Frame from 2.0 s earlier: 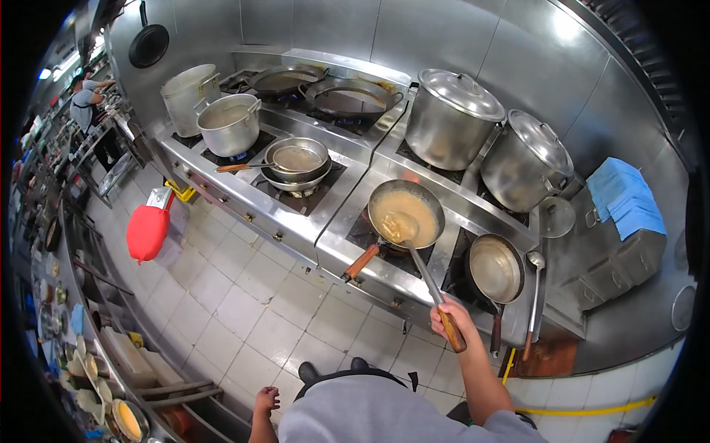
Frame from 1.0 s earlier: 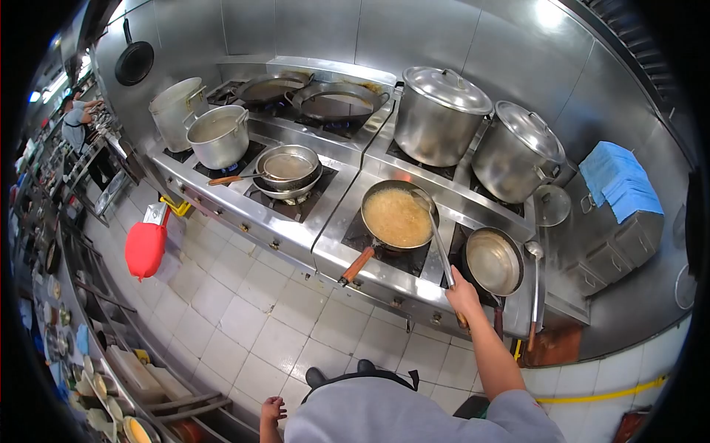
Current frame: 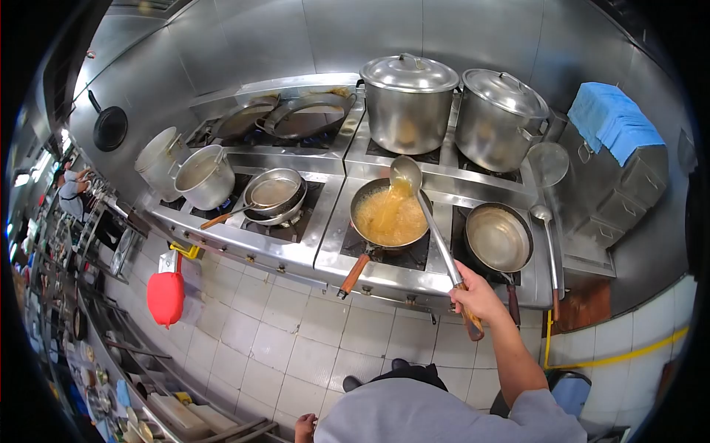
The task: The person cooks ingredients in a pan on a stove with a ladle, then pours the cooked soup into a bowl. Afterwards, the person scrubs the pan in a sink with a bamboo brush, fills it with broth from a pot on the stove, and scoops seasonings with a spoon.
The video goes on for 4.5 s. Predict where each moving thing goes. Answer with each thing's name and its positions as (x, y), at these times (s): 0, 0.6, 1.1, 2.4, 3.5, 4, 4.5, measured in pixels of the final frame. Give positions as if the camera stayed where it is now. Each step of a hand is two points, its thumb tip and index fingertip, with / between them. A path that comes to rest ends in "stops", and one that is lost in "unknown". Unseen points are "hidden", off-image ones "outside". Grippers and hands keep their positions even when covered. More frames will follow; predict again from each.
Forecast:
long steel ladle with wooden handle: (437, 238) (414, 265) (392, 260) (387, 276) (345, 287) (221, 331) (204, 334)
left hand: (313, 410)/(312, 409) (403, 301)/(416, 304) (388, 295)/(391, 293) (380, 339)/(372, 324) (343, 368)/(341, 351) (242, 388)/(245, 375) (205, 419)/(208, 413)
right hand: (451, 291)/(448, 261) (412, 301)/(418, 279) (448, 322)/(444, 310) (407, 234)/(402, 232) (534, 358)/(525, 366) (231, 358)/(231, 353) (209, 343)/(211, 344)

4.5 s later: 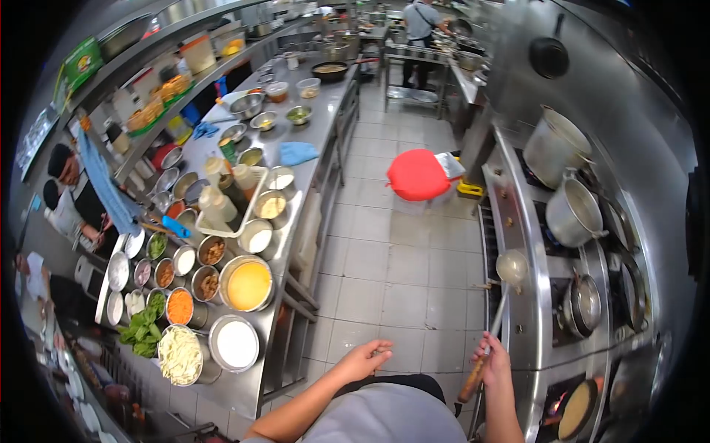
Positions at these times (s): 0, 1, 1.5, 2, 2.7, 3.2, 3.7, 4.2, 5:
long steel ladle with wooden handle: (497, 323) (432, 190) (441, 182) (460, 200) (485, 284) (541, 410) (564, 440) (569, 422) outside
small steel bowl for chopped greens: (298, 114) (298, 114) (298, 114) (298, 116) (380, 142) (475, 317) (523, 342) (548, 348) (598, 396)
left hand: (391, 353)/(392, 343) (347, 186)/(347, 186) (299, 127)/(298, 132) (291, 121)/(291, 125) (370, 146)/(371, 150) (465, 302)/(464, 299) (515, 326)/(513, 323) (542, 330)/(539, 329) (598, 381)/(596, 381)
right hand: (491, 334)/(486, 332) (441, 207)/(438, 207) (444, 196)/(442, 197) (454, 210)/(453, 212) (468, 298)/(467, 297) (510, 424)/(517, 416) (548, 442)/(556, 442) (555, 429)/(557, 426) outside

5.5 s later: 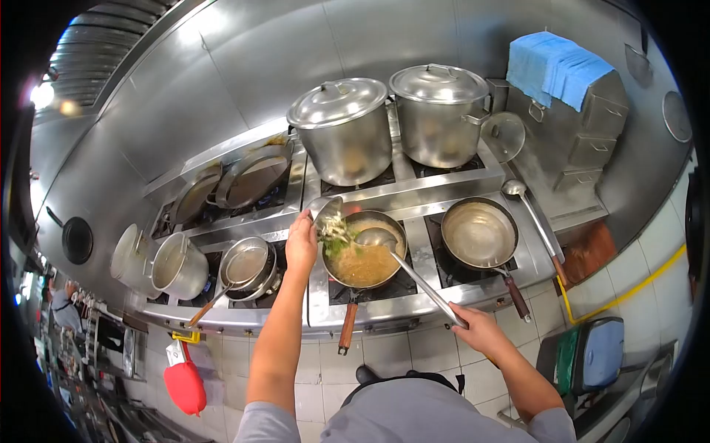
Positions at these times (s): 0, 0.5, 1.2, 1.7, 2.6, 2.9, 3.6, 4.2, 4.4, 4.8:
long steel ladle with wooden handle: (419, 281) (422, 283) (396, 289) (374, 296) hidden hidden hidden hidden hidden hidden
small steel bowl for chopped greens: (327, 218) (341, 230) (273, 387) outside outside outside outside hidden hidden hidden
left hand: (315, 226)/(316, 220) (327, 235)/(325, 230) (269, 401)/(267, 406) outside outside outside outside outside outside outside
right hand: (455, 327)/(452, 299) (448, 322)/(448, 296) (414, 294)/(403, 294) (375, 316)/(373, 309) (321, 283)/(321, 277) (208, 399)/(209, 398) (187, 395)/(189, 393) (190, 379)/(194, 375) (197, 382)/(202, 377) (221, 391)/(225, 388)

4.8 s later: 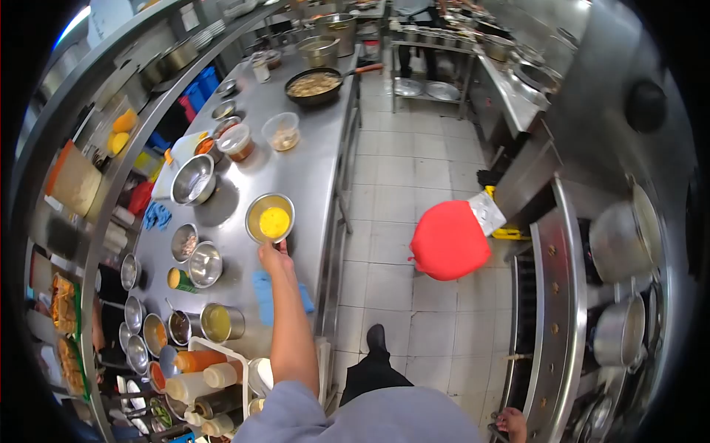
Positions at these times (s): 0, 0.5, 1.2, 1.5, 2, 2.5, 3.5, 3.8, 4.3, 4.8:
small steel bowl for beaten egg: (270, 218) (476, 369) outside outside outside hidden hidden hidden hidden hidden
left hand: (269, 234)/(267, 234) (448, 367)/(447, 363) outside outside outside outside unknown
right hand: (505, 410)/(504, 407) outside unknown

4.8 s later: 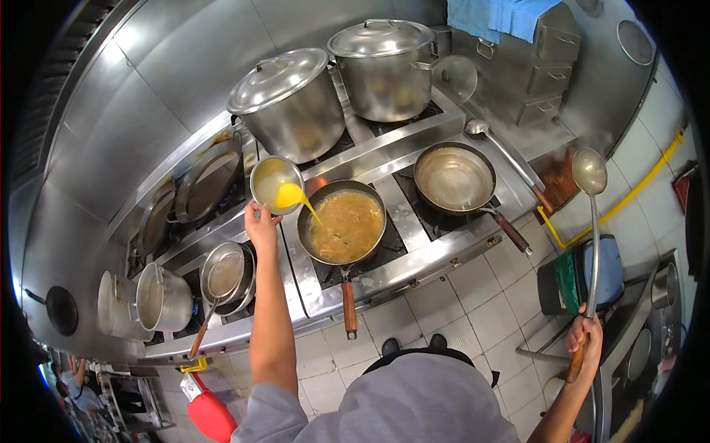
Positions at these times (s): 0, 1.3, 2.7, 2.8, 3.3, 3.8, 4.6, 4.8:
long steel ladle with wooden handle: (596, 260) (584, 264) (629, 376) (637, 387) (639, 393) hidden hidden (645, 391)
small steel bowl for beaten egg: (276, 185) (282, 152) (531, 285) (580, 333) (637, 369) (650, 354) (654, 360) hidden
left hand: (266, 201)/(264, 203) (264, 167)/(260, 170) (490, 293)/(489, 287) (550, 329)/(548, 328) (632, 359)/(631, 357) (648, 344)/(647, 343) (646, 356)/(649, 351) (633, 358)/(635, 353)
right hand: (588, 316)/(584, 305) (583, 314)/(577, 303) (604, 414)/(605, 402) (612, 414)/(615, 402) (622, 400)/(618, 402) unknown

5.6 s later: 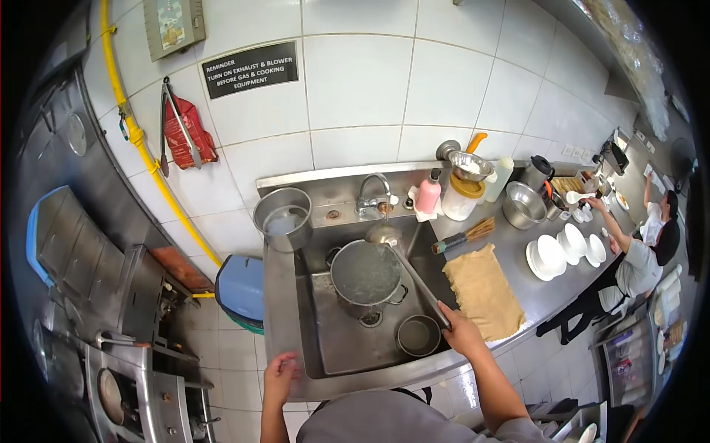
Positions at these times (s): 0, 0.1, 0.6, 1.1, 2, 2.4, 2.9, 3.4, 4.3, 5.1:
long steel ladle with wooden handle: (420, 284) (424, 278) (433, 284) (419, 279) outside outside outside outside hidden hidden
left hand: (294, 360)/(294, 353) (289, 365)/(288, 358) (301, 408)/(297, 402) outside outside outside outside outside unknown
right hand: (444, 329)/(444, 299) (446, 325)/(445, 297) (441, 293)/(442, 297) (430, 312)/(424, 285) outside outside outside outside unknown

